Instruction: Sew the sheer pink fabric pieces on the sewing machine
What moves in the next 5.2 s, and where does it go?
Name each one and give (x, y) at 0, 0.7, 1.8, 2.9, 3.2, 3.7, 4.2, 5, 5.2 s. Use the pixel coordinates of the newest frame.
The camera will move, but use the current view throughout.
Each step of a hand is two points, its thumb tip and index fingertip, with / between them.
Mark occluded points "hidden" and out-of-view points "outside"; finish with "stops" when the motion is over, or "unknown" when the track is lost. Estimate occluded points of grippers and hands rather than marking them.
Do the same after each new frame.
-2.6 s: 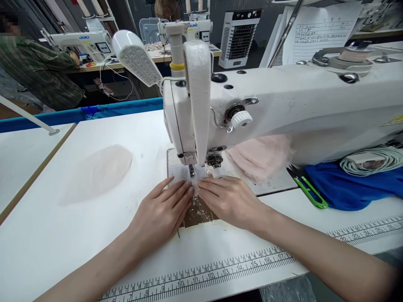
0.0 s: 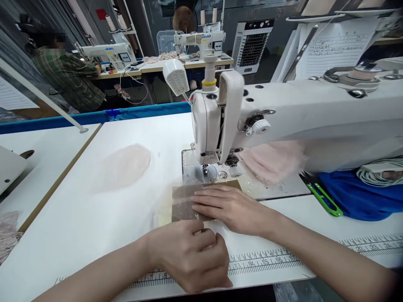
sheer pink fabric piece: (179, 206) (212, 205) (207, 206) (208, 241) (209, 235) (211, 233) (212, 232) (212, 239) (217, 245)
left hand: (206, 220)/(200, 204) (201, 199)/(204, 201) (210, 210)/(202, 183) (211, 207)/(208, 215) (204, 201)/(208, 206) (204, 199)/(209, 200) (202, 201)/(207, 198) (208, 208)/(210, 212) (211, 214)/(211, 222)
right hand: (211, 208)/(197, 208) (221, 193)/(210, 185) (212, 188)/(216, 194) (210, 204)/(212, 207) (212, 201)/(211, 199) (216, 204)/(211, 201) (218, 204)/(208, 200) (222, 211)/(218, 219) (220, 211)/(219, 219)

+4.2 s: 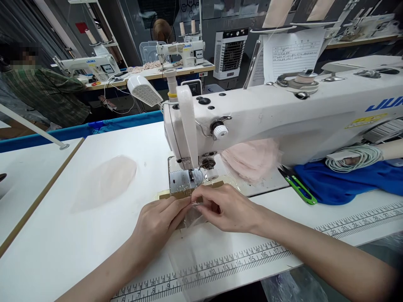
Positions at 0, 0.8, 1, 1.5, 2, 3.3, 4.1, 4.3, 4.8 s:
sheer pink fabric piece: (196, 237) (196, 244) (203, 249) (205, 231) (200, 212) (199, 201) (201, 190) (197, 185) (196, 187)
left hand: (186, 206)/(191, 203) (192, 213)/(194, 216) (197, 218)/(198, 226) (191, 207)/(195, 202) (192, 200)/(197, 193) (191, 197)/(195, 185) (190, 187)/(196, 189) (188, 186)/(193, 185) (187, 186)/(196, 185)
right hand: (202, 207)/(192, 204) (204, 214)/(203, 222) (204, 214)/(204, 222) (198, 189)/(198, 194) (199, 191)/(196, 183) (201, 186)/(198, 181) (200, 199)/(198, 187) (203, 189)/(199, 191) (202, 186)/(197, 186)

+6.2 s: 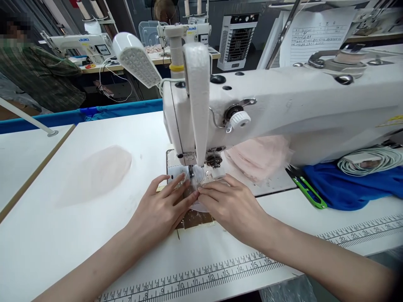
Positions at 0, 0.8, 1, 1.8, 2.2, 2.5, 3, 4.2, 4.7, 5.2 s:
sheer pink fabric piece: (196, 193) (195, 187) (195, 186) (193, 182) (192, 181) (192, 181) (195, 183) (193, 180) stops
left hand: (188, 201)/(197, 193) (187, 201)/(197, 188) (188, 203)/(196, 190) (187, 197)/(196, 184) (187, 194)/(195, 182) (188, 193)/(195, 180) (188, 196)/(192, 183) (192, 200)/(195, 181) (195, 203)/(195, 180) (196, 203)/(195, 180)
right hand: (210, 196)/(205, 202) (205, 191)/(196, 186) (201, 194)/(195, 186) (199, 191)/(195, 182) (198, 190)/(194, 179) (197, 189)/(194, 179) (204, 181)/(203, 179) (210, 185)/(198, 179) (210, 185)/(199, 178) (211, 185)/(198, 174)

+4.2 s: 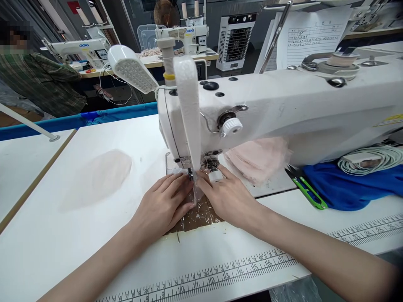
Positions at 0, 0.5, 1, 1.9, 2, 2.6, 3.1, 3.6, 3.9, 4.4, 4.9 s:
sheer pink fabric piece: (192, 183) (191, 183) (192, 181) (188, 185) (186, 191) (188, 188) (189, 183) (190, 182) (188, 182) (184, 181) (182, 177)
left hand: (192, 203)/(194, 184) (195, 206)/(194, 182) (195, 205)/(194, 183) (184, 201)/(191, 195) (187, 199)/(189, 185) (188, 183)/(191, 184) (187, 204)/(196, 191) (188, 202)/(196, 190) (187, 202)/(196, 190) (188, 209)/(197, 197) (188, 205)/(195, 191)
right hand: (209, 187)/(197, 181) (209, 187)/(198, 180) (210, 187)/(197, 177) (200, 185)/(196, 190) (197, 185)/(194, 186) (196, 183)/(195, 184) (202, 196)/(199, 199) (204, 194)/(198, 198) (204, 191)/(199, 195) (199, 195)/(197, 192) (196, 192)/(196, 188)

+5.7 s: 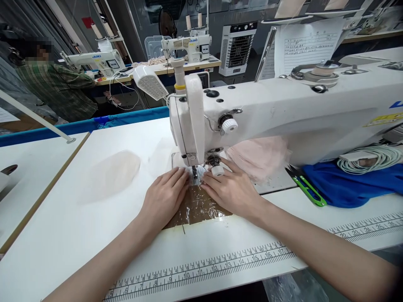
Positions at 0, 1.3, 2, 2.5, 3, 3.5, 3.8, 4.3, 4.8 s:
sheer pink fabric piece: (176, 164) (107, 172) (121, 171) (111, 175) stops
sheer pink fabric piece: hidden hidden hidden hidden (254, 156) (251, 156) (243, 174) (216, 213) (194, 238)
left hand: (185, 185)/(188, 173) (93, 152)/(97, 158) (109, 158)/(107, 153) unknown
right hand: (204, 182)/(203, 181) (117, 152)/(118, 157) (138, 154)/(137, 151) (172, 211)/(164, 209) (277, 150)/(263, 143) (263, 142)/(258, 140) (230, 188)/(221, 183) (234, 207)/(233, 197) (203, 214)/(203, 208)

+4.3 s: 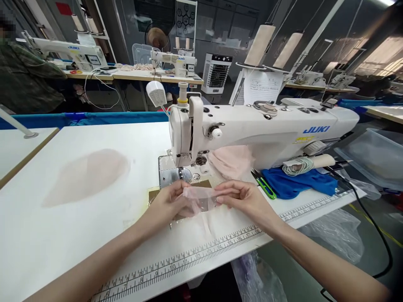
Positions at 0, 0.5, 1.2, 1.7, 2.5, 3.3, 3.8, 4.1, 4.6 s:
sheer pink fabric piece: (201, 206) (182, 228) (186, 226) (186, 220) (186, 220) (184, 225) (187, 217) (190, 213) (189, 205)
left hand: (192, 195)/(194, 195) (189, 197)/(180, 221) (180, 197)/(172, 198) (175, 198)/(182, 199) (175, 197)/(180, 202) (182, 203)/(181, 206) (177, 197)/(181, 186) (179, 199)/(188, 190) (182, 195)/(188, 184)
right hand: (217, 198)/(216, 191) (192, 205)/(191, 202) (186, 196)/(188, 197) (184, 194)/(184, 194) (184, 197)/(182, 196) (191, 207)/(188, 216) (187, 183)/(186, 188) (189, 180)/(188, 183) (192, 186)/(189, 184)

